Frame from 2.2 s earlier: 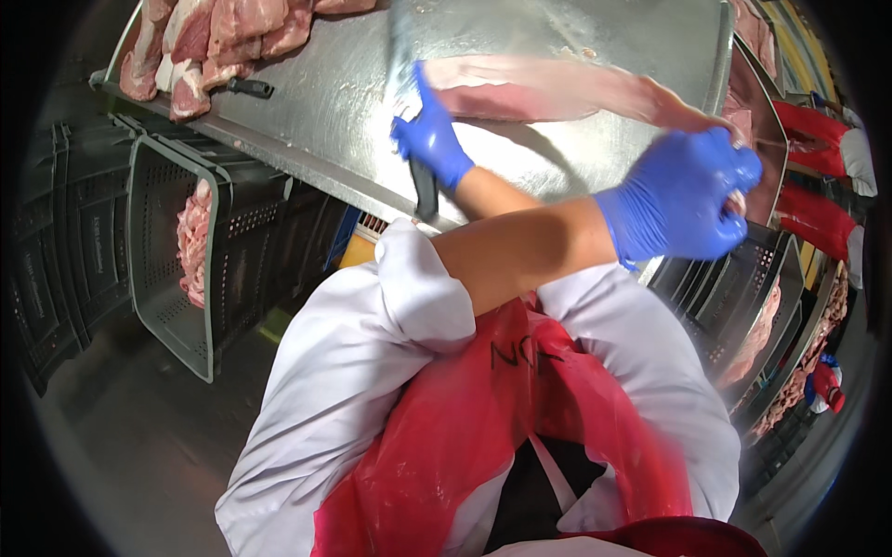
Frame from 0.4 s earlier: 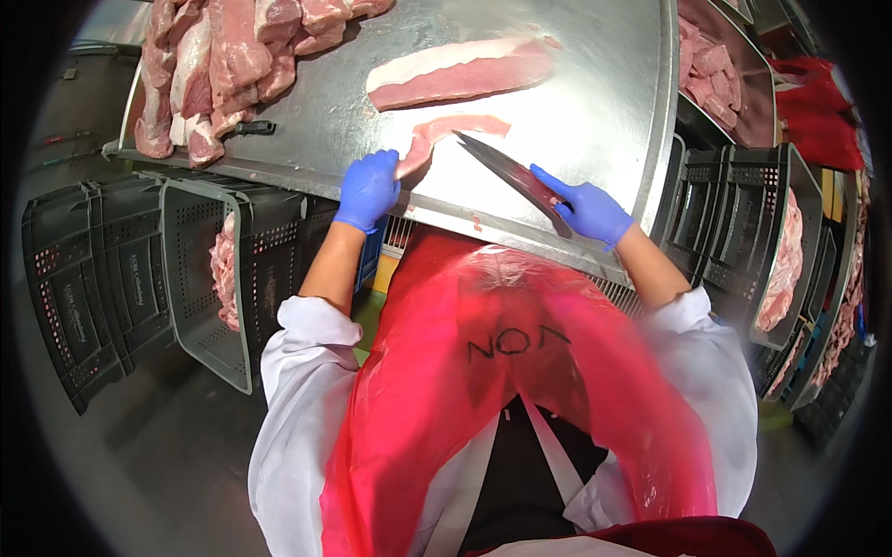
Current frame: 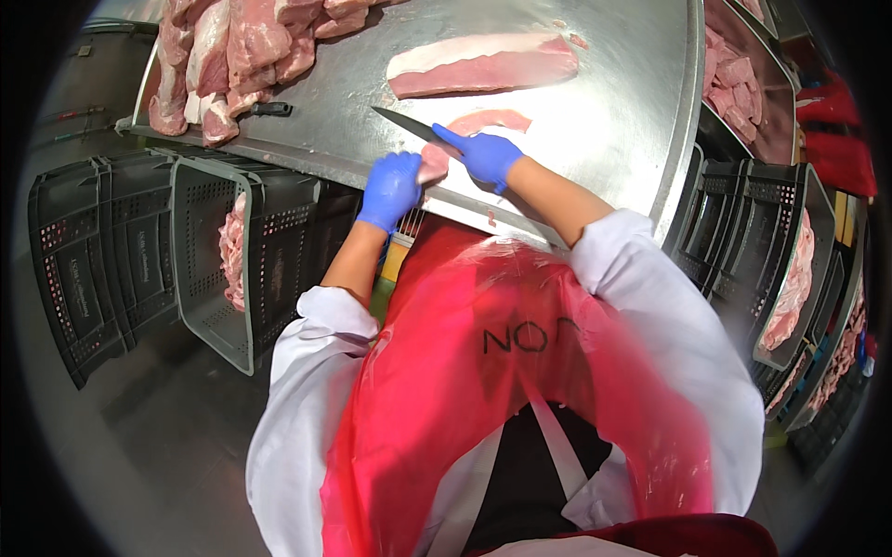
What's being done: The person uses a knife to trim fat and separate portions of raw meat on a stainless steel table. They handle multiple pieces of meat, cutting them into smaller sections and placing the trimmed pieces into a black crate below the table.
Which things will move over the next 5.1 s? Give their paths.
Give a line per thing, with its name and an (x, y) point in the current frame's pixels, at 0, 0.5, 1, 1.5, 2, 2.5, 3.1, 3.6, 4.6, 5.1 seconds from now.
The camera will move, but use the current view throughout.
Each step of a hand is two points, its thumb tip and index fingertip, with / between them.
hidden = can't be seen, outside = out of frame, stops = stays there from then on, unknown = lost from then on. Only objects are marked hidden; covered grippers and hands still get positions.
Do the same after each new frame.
large black-handled knife: (429, 134) (514, 174) (649, 195) (694, 247) (663, 226) (637, 186) (669, 180) (605, 189) (649, 56) (646, 127)
black-handled honing steel: (261, 109) (261, 109) (261, 109) (261, 109) (267, 110) (272, 110) (379, 46) (574, 135) (554, 152) (429, 20)
curved strip of fatty pork: (485, 121) (495, 133) (525, 107) (728, 153) hidden hidden hidden hidden hidden hidden
short pork trimming: (433, 164) (206, 224) hidden hidden hidden hidden hidden hidden hidden hidden
left hand: (411, 176)/(413, 166) (206, 238)/(191, 231) (524, 124)/(511, 112) (710, 150)/(699, 139) (289, 83)/(277, 103) (297, 114)/(294, 117) (431, 124)/(424, 120) (512, 164)/(510, 149) (509, 179)/(505, 166) (421, 144)/(424, 134)
right hand: (477, 161)/(441, 131) (556, 197)/(533, 164) (644, 245)/(664, 206) (665, 277)/(696, 257) (648, 260)/(681, 231) (620, 230)/(661, 198) (644, 208)/(662, 194) (596, 240)/(624, 200) (636, 81)/(666, 64) (650, 151)/(654, 122)

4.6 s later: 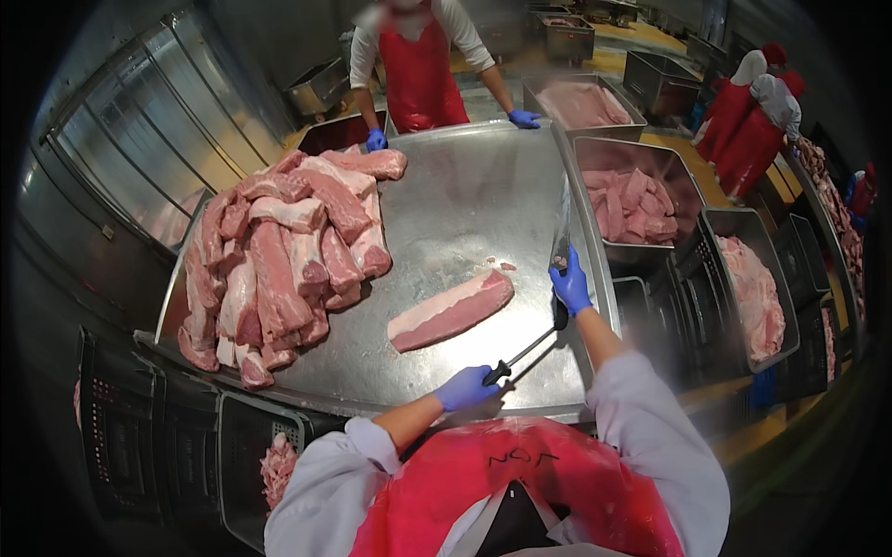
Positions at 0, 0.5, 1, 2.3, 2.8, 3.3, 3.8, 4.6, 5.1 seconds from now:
large black-handled knife: (562, 251) (574, 305) (527, 290) (569, 320) (527, 295) (517, 315) (510, 320) (549, 331) (511, 320)
black-handled honing steel: (521, 355) (423, 305) (455, 313) (310, 382) (329, 375) stops
pork loin slab: (450, 311) (450, 311) (450, 311) (450, 311) (461, 305) (462, 308) (466, 308) (479, 325) (476, 330)
left hand: (500, 387)/(495, 379) (432, 373)/(433, 368) (407, 379)/(402, 364) (341, 388)/(339, 387) (423, 320)/(412, 299) (439, 316)/(441, 303) (442, 314)/(445, 302) (499, 292)/(489, 301) (499, 289)/(492, 296)
right hand: (560, 275)/(575, 249) (583, 319)/(577, 298) (548, 332)/(545, 329) (564, 332)/(563, 336) (525, 303)/(538, 277) (516, 326)/(529, 302) (510, 342)/(521, 316) (541, 334)/(555, 307) (512, 331)/(513, 304)

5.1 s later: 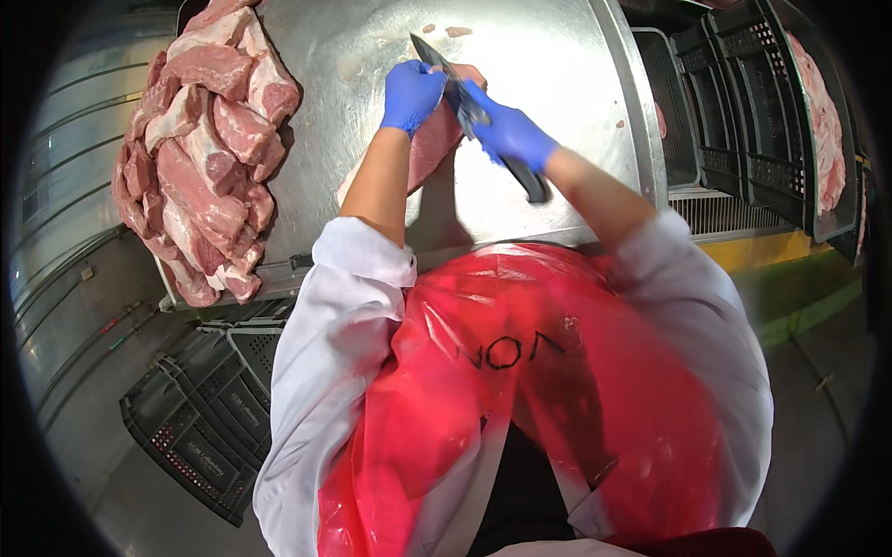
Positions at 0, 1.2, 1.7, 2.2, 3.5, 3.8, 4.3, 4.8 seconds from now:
large black-handled knife: (471, 111) (422, 174) (402, 186) (367, 217) (493, 75) (473, 108) (462, 121) (422, 109)
pork loin slab: (425, 139) (403, 132) (403, 132) (403, 132) (416, 119) (410, 130) (391, 135) (391, 135)
wide strip of pork fat: (446, 77) (379, 117) (346, 160) (289, 221) hidden hidden hidden hidden
long thin pork trimming: hidden hidden hidden hidden hidden (419, 78) (407, 74) (399, 75)
left hand: (439, 70)/(433, 81) (378, 49)/(385, 57) (343, 56)/(351, 72) (232, 99)/(241, 104) (418, 74)/(412, 77) (415, 75)/(408, 77) (405, 65)/(403, 70) (401, 45)/(404, 53)
right hand: (477, 129)/(469, 85) (426, 182)/(416, 138) (400, 193)/(391, 146) (372, 228)/(360, 185) (498, 101)/(498, 54) (487, 122)/(469, 81) (463, 120)/(440, 82) (426, 124)/(416, 84)

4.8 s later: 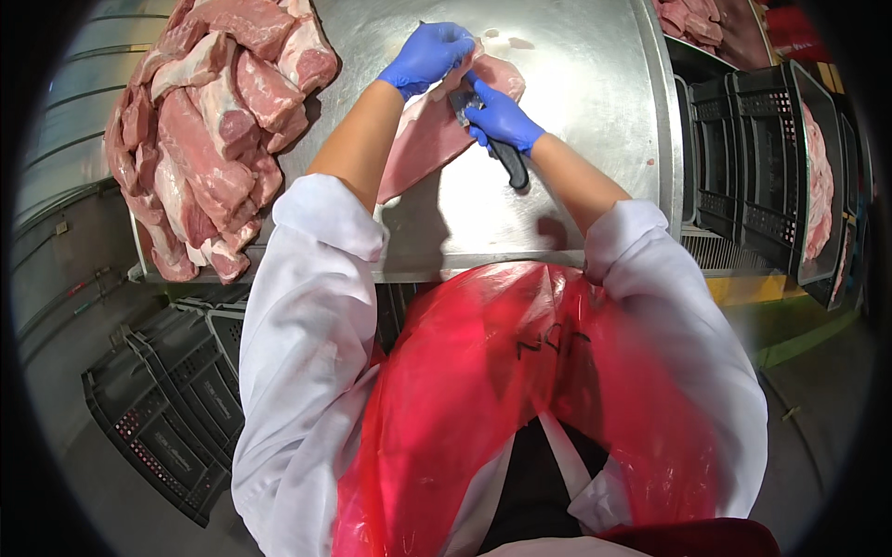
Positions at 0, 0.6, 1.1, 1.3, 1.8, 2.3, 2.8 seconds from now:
large black-handled knife: (471, 111) (441, 160) (417, 176) (413, 189) (375, 217) (483, 126) (469, 107)
long thin pork trimming: (457, 72) (397, 94) (355, 126) (321, 151) (206, 252) (264, 405) hidden
left hand: (467, 44)/(467, 52) (389, 28)/(389, 31) (324, 34)/(333, 34) (274, 55)/(285, 51) (129, 310)/(122, 280) (212, 439)/(208, 438) (398, 163)/(379, 135)
right hand: (474, 126)/(468, 85) (449, 170)/(442, 127) (429, 192)/(417, 150) (418, 201)/(405, 157) (383, 229)/(361, 194) (484, 145)/(481, 94) (487, 125)/(476, 82)

